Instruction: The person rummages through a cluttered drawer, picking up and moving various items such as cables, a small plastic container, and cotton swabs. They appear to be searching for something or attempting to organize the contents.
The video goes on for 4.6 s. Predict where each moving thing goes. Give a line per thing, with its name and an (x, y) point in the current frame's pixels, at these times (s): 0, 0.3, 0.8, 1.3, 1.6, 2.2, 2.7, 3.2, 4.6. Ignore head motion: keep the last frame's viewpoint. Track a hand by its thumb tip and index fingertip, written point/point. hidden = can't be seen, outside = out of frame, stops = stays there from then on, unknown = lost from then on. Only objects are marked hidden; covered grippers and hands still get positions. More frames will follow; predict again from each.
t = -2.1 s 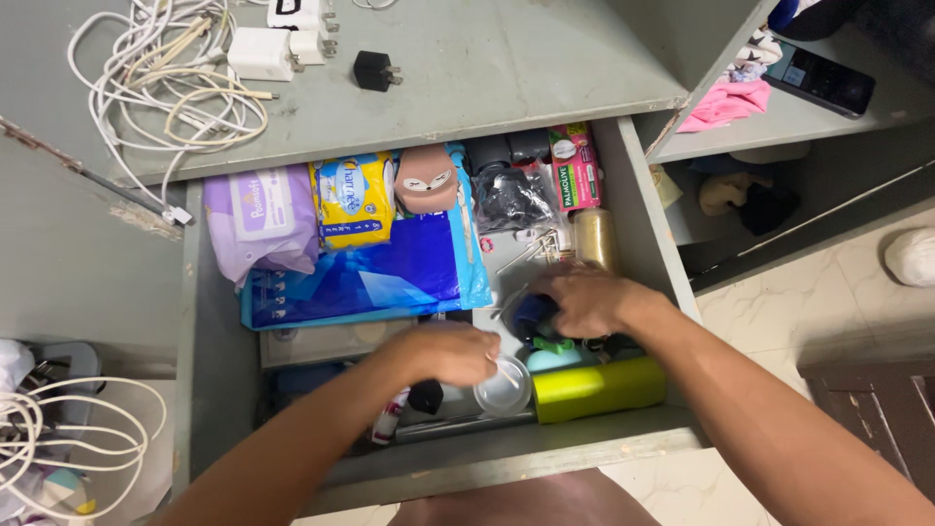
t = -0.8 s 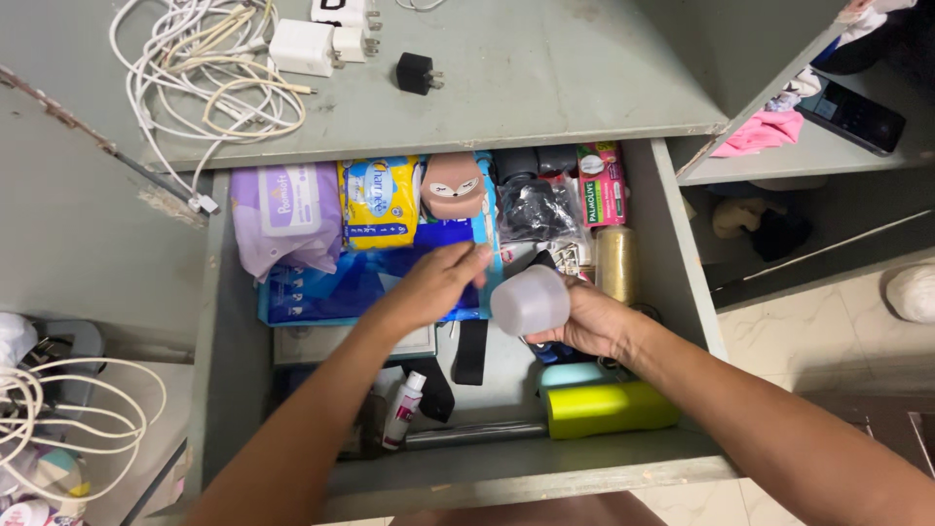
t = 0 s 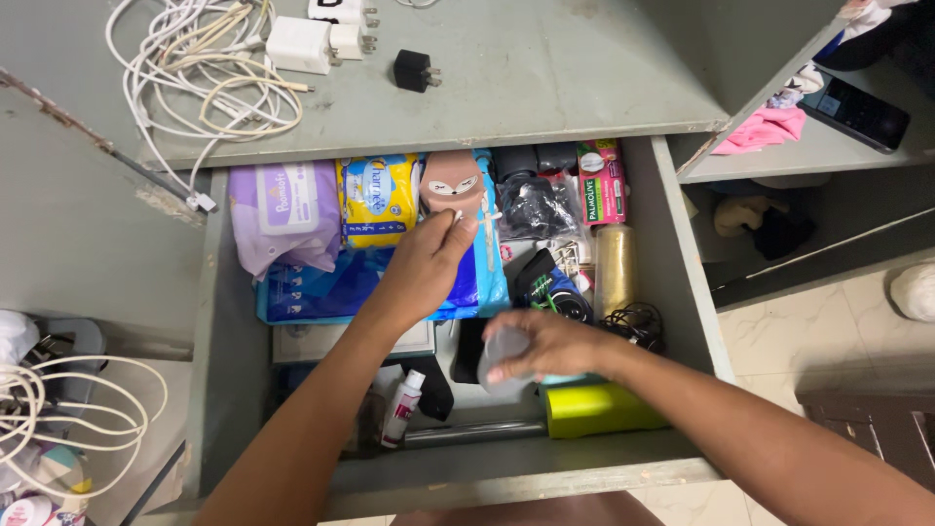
round clear plastic container: (505, 361) (515, 378) (515, 399) stops
clear plastic lid: hidden (511, 368) (565, 299) (563, 313) (569, 304) (571, 296) hidden hidden hidden
few cotton swabs: (457, 218) (492, 243) (501, 320) (510, 389) (502, 399) stops
black and blue bundle with green clip: (552, 292) (552, 292) (546, 317) stops
left hand: (471, 221)/(455, 243) (481, 241)/(469, 265) (494, 376)/(484, 374) (479, 387)/(488, 382) (477, 391)/(512, 378) (481, 386)/(492, 383) (501, 407)/(495, 407) (503, 369)/(502, 370) (443, 349)/(444, 349)
right hand: (495, 379)/(489, 341) (518, 406)/(495, 348) (551, 288)/(533, 278) (553, 314)/(540, 297) (559, 309)/(548, 289) (559, 308)/(550, 284) (561, 306)/(553, 283) (562, 305)/(554, 281) (571, 310)/(566, 285)

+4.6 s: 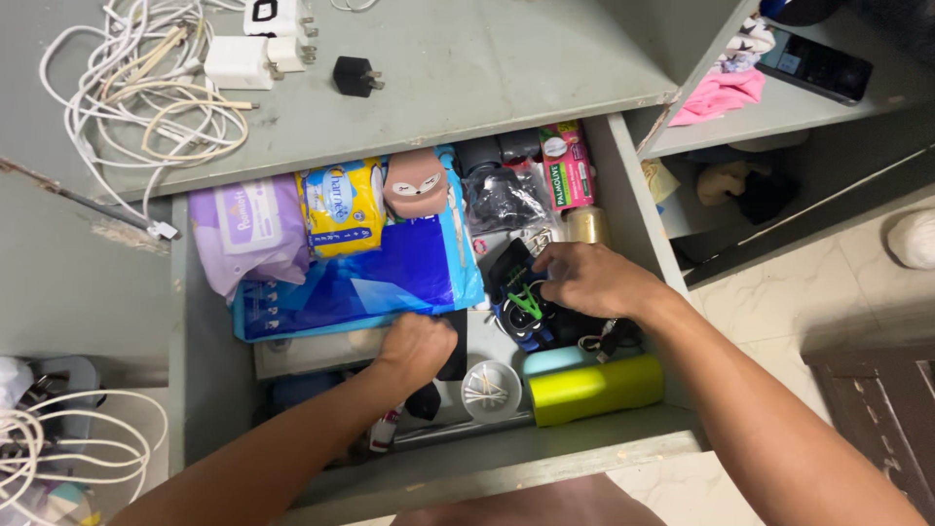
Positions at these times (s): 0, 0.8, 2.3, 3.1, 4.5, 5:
black and blue bundle with green clip: (524, 302) (523, 309) (550, 326) stops
left hand: (432, 348)/(433, 348) (428, 382)/(429, 386) (471, 325)/(473, 315) (497, 298)/(502, 293) (473, 337)/(471, 331) (472, 405)/(476, 399)
right hand: (548, 293)/(543, 270) (548, 304)/(508, 271) (606, 353)/(573, 329) (615, 358)/(585, 338) stops

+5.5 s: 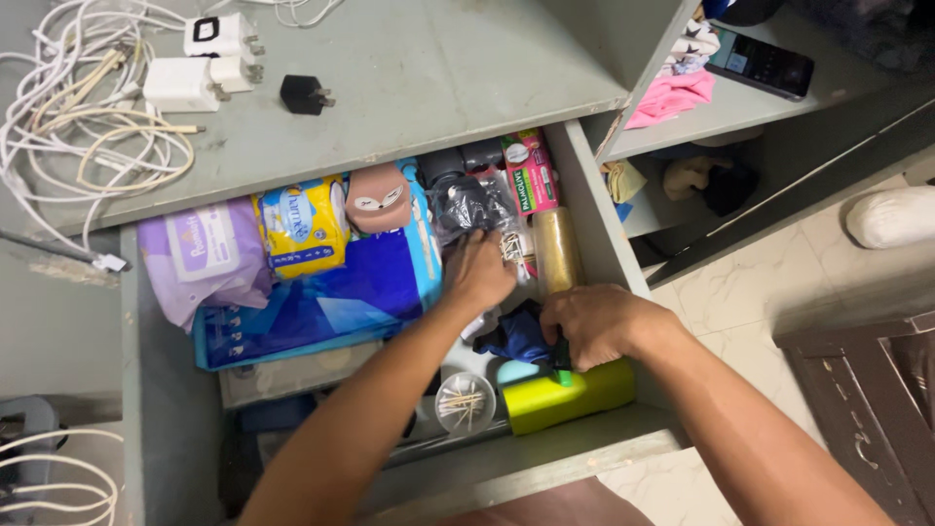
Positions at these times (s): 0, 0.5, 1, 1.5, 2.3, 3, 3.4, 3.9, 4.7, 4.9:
bunch of cotton swabs: (511, 247) (517, 249) (520, 250) hidden hidden hidden hidden hidden (487, 200) (474, 222)
white two-pin charger: hidden hidden hidden (521, 251) (381, 274) stops
left hand: (512, 264)/(497, 234) (513, 268)/(505, 227) (527, 269)/(517, 238) (530, 262)/(517, 233) (499, 277)/(504, 252) (524, 266)/(527, 232) (523, 257)/(523, 240) (508, 261)/(500, 248) (492, 214)/(494, 220) (485, 220)/(481, 237)

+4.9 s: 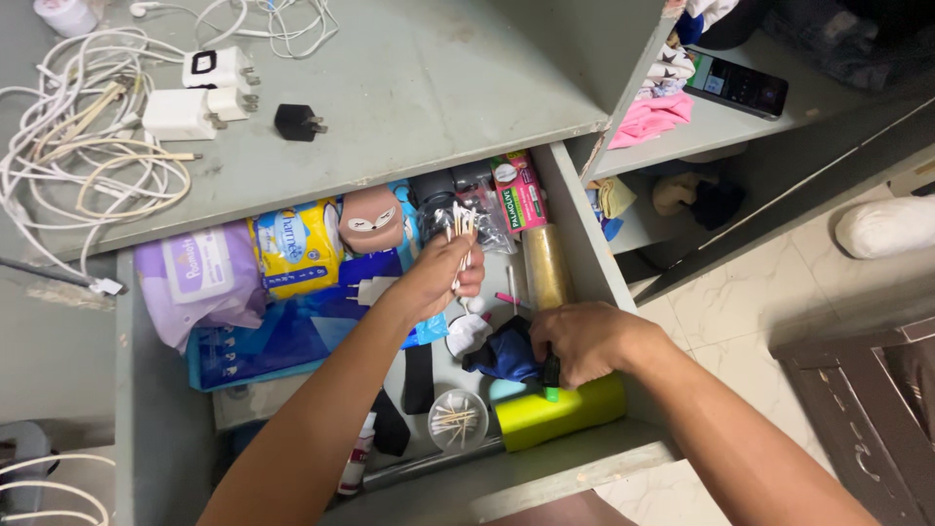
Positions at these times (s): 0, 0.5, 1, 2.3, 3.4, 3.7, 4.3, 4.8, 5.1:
clear plastic lid: hidden hidden hidden (481, 278) (489, 271) (478, 277) (460, 281) (444, 297) (448, 330)
bunch of cotton swabs: (462, 238) (438, 261) (408, 251) (446, 250) (423, 228) (432, 231) (444, 254) (420, 249) (357, 221)
left hand: (474, 236)/(470, 253) (447, 259)/(449, 260) (413, 228)/(427, 234) (467, 250)/(464, 279) (436, 230)/(445, 243) (448, 236)/(460, 245) (445, 266)/(436, 262) (439, 245)/(428, 260) (389, 199)/(393, 241)
right hand: (568, 385)/(546, 360) (531, 339)/(534, 338) (432, 341)/(438, 347) (473, 311)/(431, 231) (459, 241)/(460, 249) (450, 242)/(446, 248) (444, 292)/(443, 187) (441, 315)/(415, 217) (440, 355)/(403, 323)

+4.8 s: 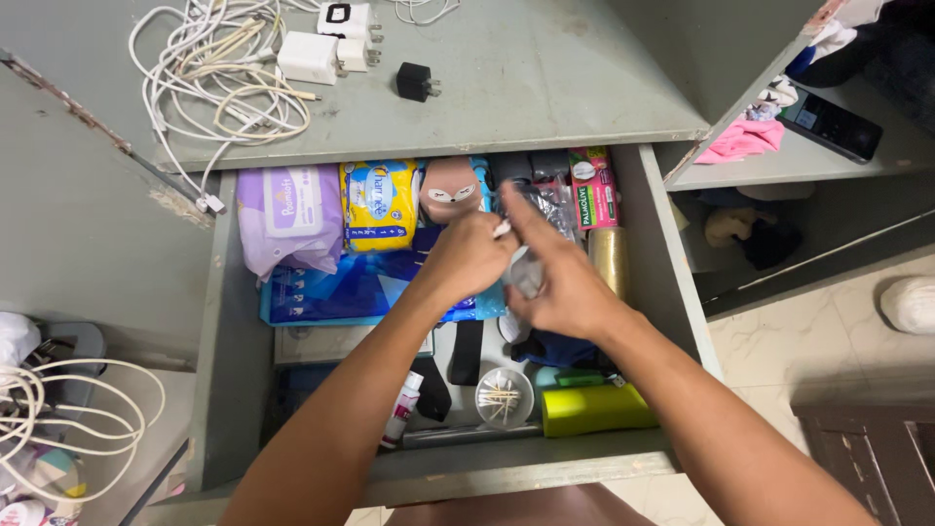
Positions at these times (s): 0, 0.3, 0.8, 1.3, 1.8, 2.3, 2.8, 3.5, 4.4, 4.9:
clear plastic lid: (526, 275) (519, 308) (539, 297) (564, 279) (558, 287) (571, 276) (586, 256) (618, 235) (617, 233) (599, 238)
bunch of cotton swabs: (501, 229) (458, 189) (507, 218) (528, 242) (543, 245) (527, 227) (518, 309) (507, 401) (511, 391) (511, 391)
left hand: (521, 228)/(505, 241) (491, 173)/(485, 214) (534, 204)/(522, 242) (543, 240)/(527, 252) (554, 255)/(555, 254) (548, 248)/(538, 246) (486, 422)/(500, 395) (502, 383)/(511, 386) (507, 365)/(516, 363) (476, 286)/(483, 280)
right hand: (517, 292)/(514, 193) (509, 330)/(475, 295) (522, 289)/(499, 269) (573, 216)/(522, 244) (545, 254)/(526, 250) (572, 232)/(549, 214) (567, 218)/(563, 204) (612, 188)/(604, 183) (611, 187)/(602, 180) (588, 195)/(582, 190)

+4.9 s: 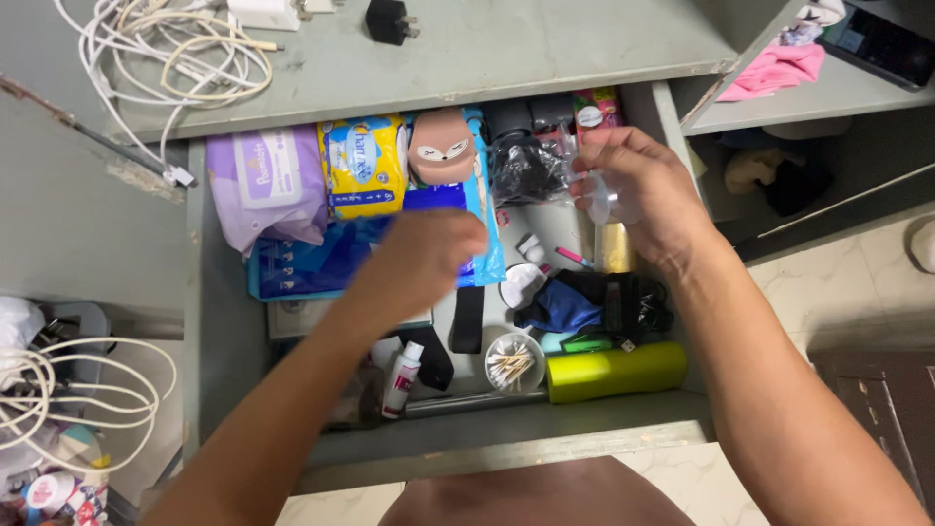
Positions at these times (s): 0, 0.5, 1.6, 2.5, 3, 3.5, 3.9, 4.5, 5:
clear plastic lid: (605, 197) (582, 205) (600, 203) (600, 205) (601, 206) (626, 186) (730, 152) (769, 155) (768, 159)
pink Palmolive pack: (596, 113) (596, 113) (596, 113) (596, 113) (596, 113) (596, 113) (596, 113) (592, 149) (580, 150)
clear bag of black items: (532, 168) (532, 168) (532, 168) (532, 168) (532, 168) (532, 168) (532, 168) (529, 184) (512, 185)
left hand: (470, 255)/(478, 247) (53, 263)/(32, 219) (487, 363)/(497, 350) (492, 362)/(515, 348) (491, 348)/(520, 344) (508, 360)/(508, 348) (580, 250)/(580, 239) (583, 271)/(574, 269) (563, 245)/(553, 216)
right hand: (592, 148)/(587, 143) (567, 165)/(563, 152) (585, 158)/(583, 148) (585, 159)/(581, 151) (584, 160)/(582, 151) (624, 140)/(616, 128) (748, 95)/(727, 99) (812, 105)/(788, 103) (812, 107)/(785, 106)

